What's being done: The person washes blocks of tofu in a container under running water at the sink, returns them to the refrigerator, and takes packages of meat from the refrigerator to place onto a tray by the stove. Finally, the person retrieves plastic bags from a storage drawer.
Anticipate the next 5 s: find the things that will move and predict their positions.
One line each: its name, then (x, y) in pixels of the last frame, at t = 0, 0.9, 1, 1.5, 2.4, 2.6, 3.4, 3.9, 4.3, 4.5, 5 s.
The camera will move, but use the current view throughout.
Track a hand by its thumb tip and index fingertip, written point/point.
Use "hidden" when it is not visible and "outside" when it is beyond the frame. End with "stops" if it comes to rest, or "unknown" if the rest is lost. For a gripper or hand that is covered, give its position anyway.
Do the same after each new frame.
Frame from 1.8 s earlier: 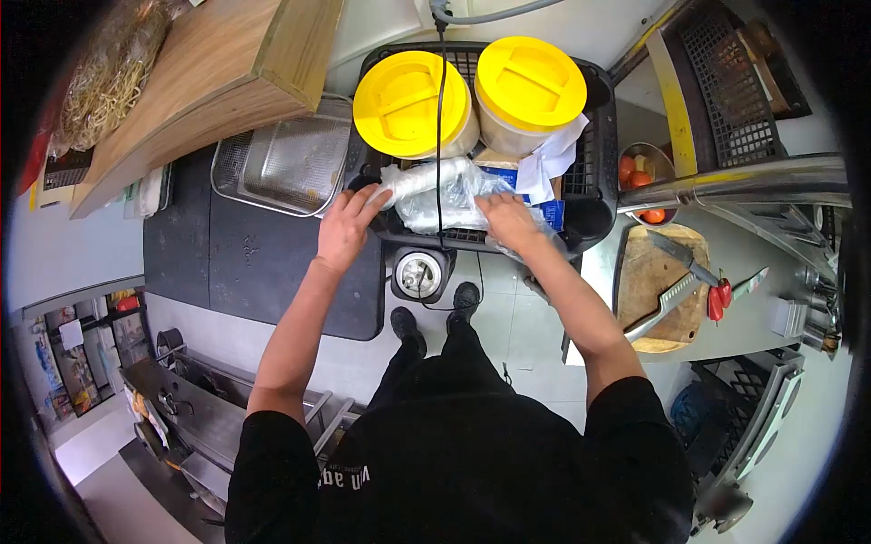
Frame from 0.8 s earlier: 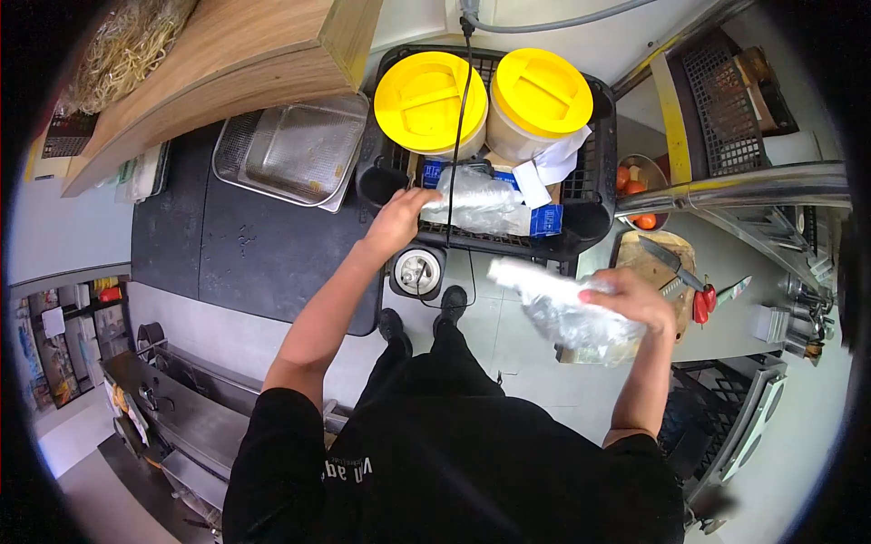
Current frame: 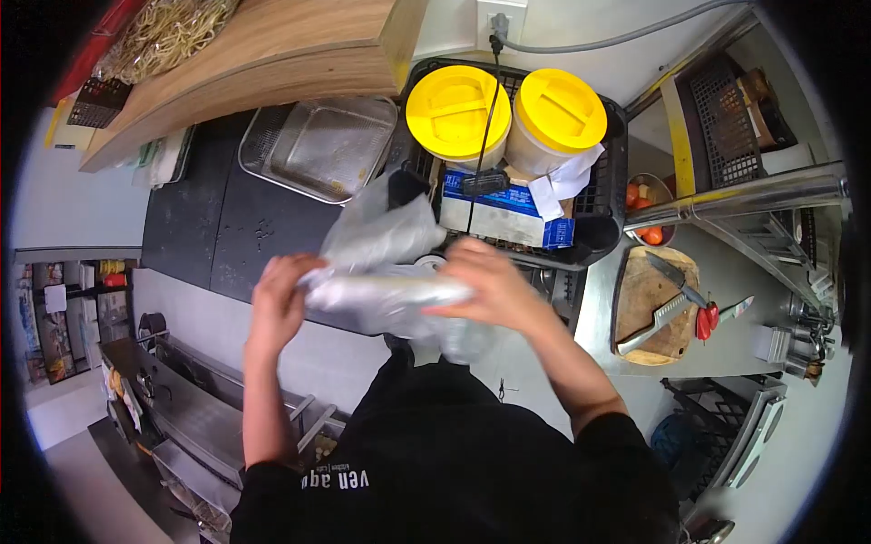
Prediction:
loosely wrapped roll of plastic bags: (392, 291) (167, 389) (161, 389) (105, 348) (72, 309) (69, 311) (66, 346) (76, 394) (84, 431) (82, 438) (99, 480)
left hand: (297, 289)/(319, 265) (146, 385)/(156, 374) (142, 386)/(151, 374) (95, 362)/(96, 346) (66, 314)/(67, 313) (65, 312)/(67, 312) (66, 358)/(66, 355) (74, 401)/(78, 403) (85, 439)/(86, 437) (82, 446)/(83, 445) (98, 485)/(101, 485)
right hand: (436, 315)/(448, 282) (177, 401)/(174, 385) (169, 400)/(166, 384) (115, 354)/(119, 347) (72, 302)/(75, 302) (64, 292)/(66, 290) (65, 343)/(69, 348) (75, 391)/(80, 393) (82, 426)/(86, 428) (81, 433)/(86, 437) (97, 474)/(101, 477)

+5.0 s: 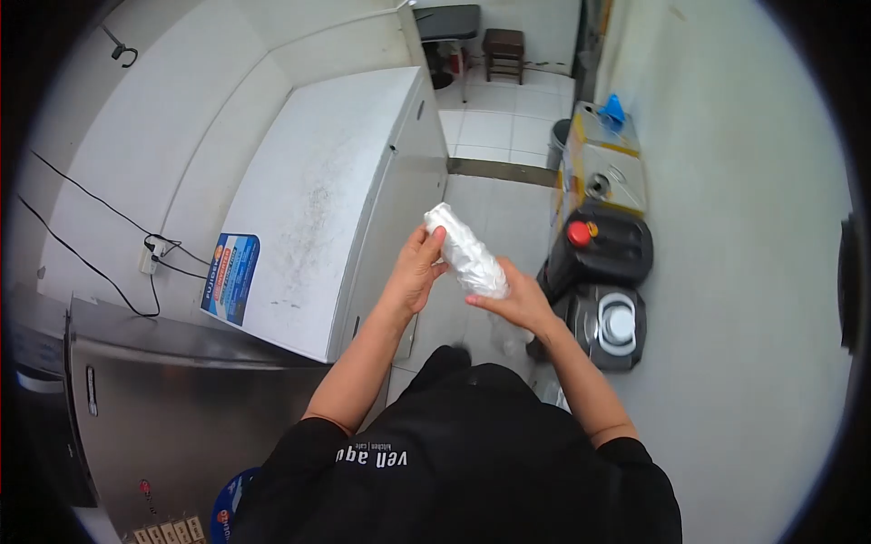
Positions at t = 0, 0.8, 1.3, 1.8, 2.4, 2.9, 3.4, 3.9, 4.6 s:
loosely wrapped roll of plastic bags: (470, 258) (492, 18) (439, 4) (399, 15) (316, 31) (268, 47) (227, 54) (201, 59) (192, 58)
left hand: (435, 228)/(448, 226) outside/(483, 1) (419, 1)/(431, 1) (383, 11)/(388, 14) (299, 34)/(301, 33) (239, 59)/(240, 61) (193, 78)/(193, 81) (184, 93)/(184, 93) (188, 73)/(189, 74)
right hand: (471, 307)/(485, 272) (502, 30)/(491, 37) (452, 9)/(451, 9) (407, 17)/(405, 17) (322, 30)/(319, 35) (271, 42)/(270, 49) (231, 49)/(229, 58) (205, 54)/(199, 63) (191, 57)/(185, 61)

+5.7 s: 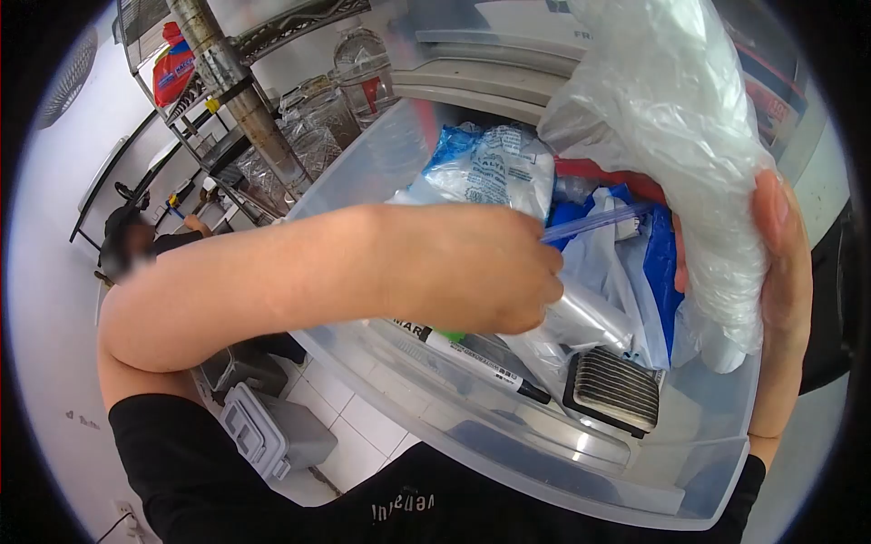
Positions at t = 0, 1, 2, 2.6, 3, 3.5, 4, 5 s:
loosely wrapped roll of plastic bags: (687, 170) (702, 143) (523, 126) (601, 273) (591, 444) hidden hidden hidden
translucent plastic drawer: (531, 347) (531, 347) (531, 347) (531, 347) (531, 347) (473, 333) (543, 230) hidden
long roll of clear plastic bags: (578, 313) (524, 171) (437, 237) (266, 324) (261, 530) (312, 361) (448, 302) hidden
short roll of clear plastic bags: hidden hidden (371, 264) (168, 355) (166, 433) (277, 352) (414, 210) hidden
left hand: (497, 301)/(497, 295) (496, 228)/(529, 150) (373, 36)/(424, 74) (56, 288)/(82, 227) (196, 507)/(183, 410) (373, 355)/(318, 328) (448, 225)/(397, 200) unknown
right hand: (780, 143)/(698, 127) (741, 127)/(681, 113) (478, 164)/(500, 92) (540, 221)/(545, 171) (531, 416)/(514, 307) (638, 515)/(676, 498) (732, 311)/(760, 258) unknown

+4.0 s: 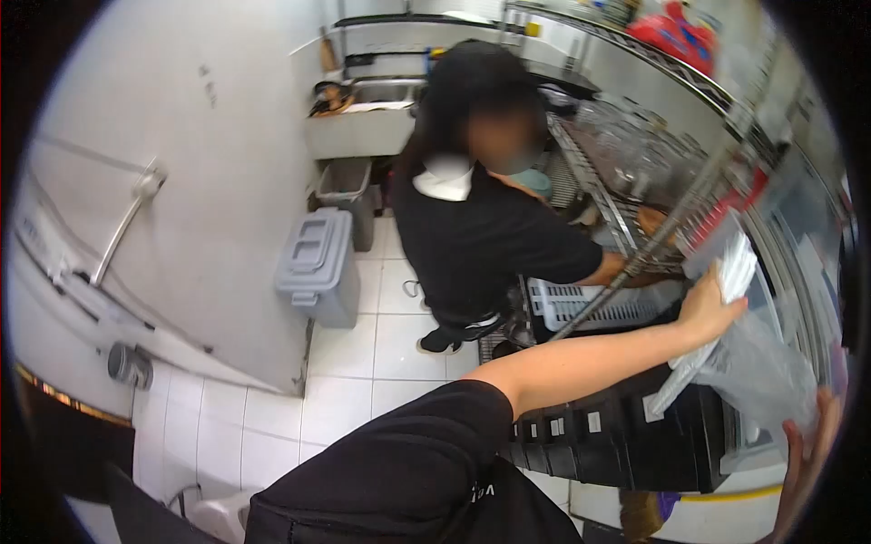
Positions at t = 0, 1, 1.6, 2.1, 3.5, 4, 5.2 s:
long roll of clear plastic bags: (705, 333) (97, 409) (66, 374) (72, 296) (147, 159) (190, 102) (276, 65)
short roll of clear plastic bags: (728, 279) (101, 417) (66, 386) (67, 301) (144, 141) (176, 106) (272, 64)
left hand: (738, 302)/(721, 265) (87, 403)/(95, 403) (55, 380)/(62, 380) (61, 297)/(68, 295) (140, 137)/(147, 137) (173, 105)/(179, 103) (275, 61)/(277, 63)
right hand: (789, 440)/(818, 406) (95, 391)/(93, 380) (58, 369)/(60, 366) (68, 292)/(74, 296) (150, 148)/(154, 157) (190, 100)/(193, 100) (277, 64)/(279, 65)

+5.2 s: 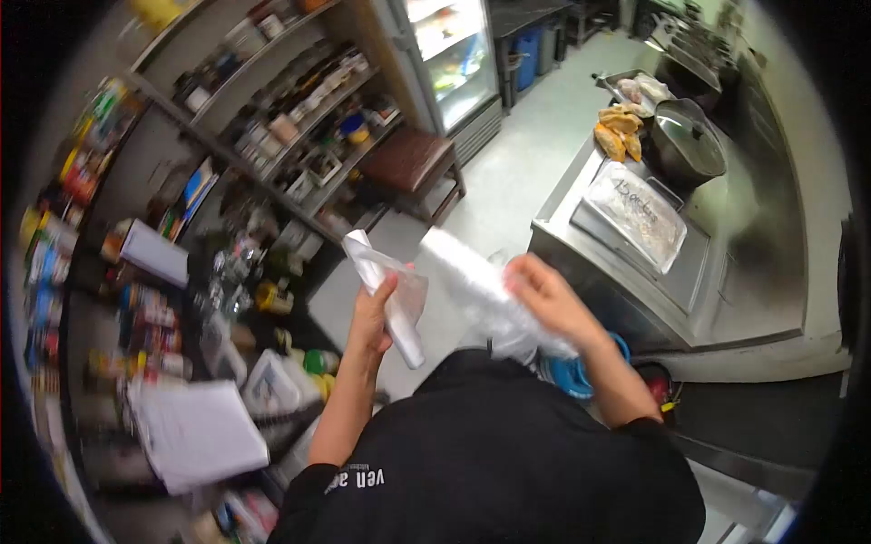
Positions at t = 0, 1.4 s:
long roll of clear plastic bags: (487, 288) (575, 28)
short roll of clear plastic bags: (385, 299) (536, 6)
left hand: (394, 276)/(399, 269) outside/(545, 5)
right hand: (510, 284)/(509, 274) (588, 28)/(585, 29)

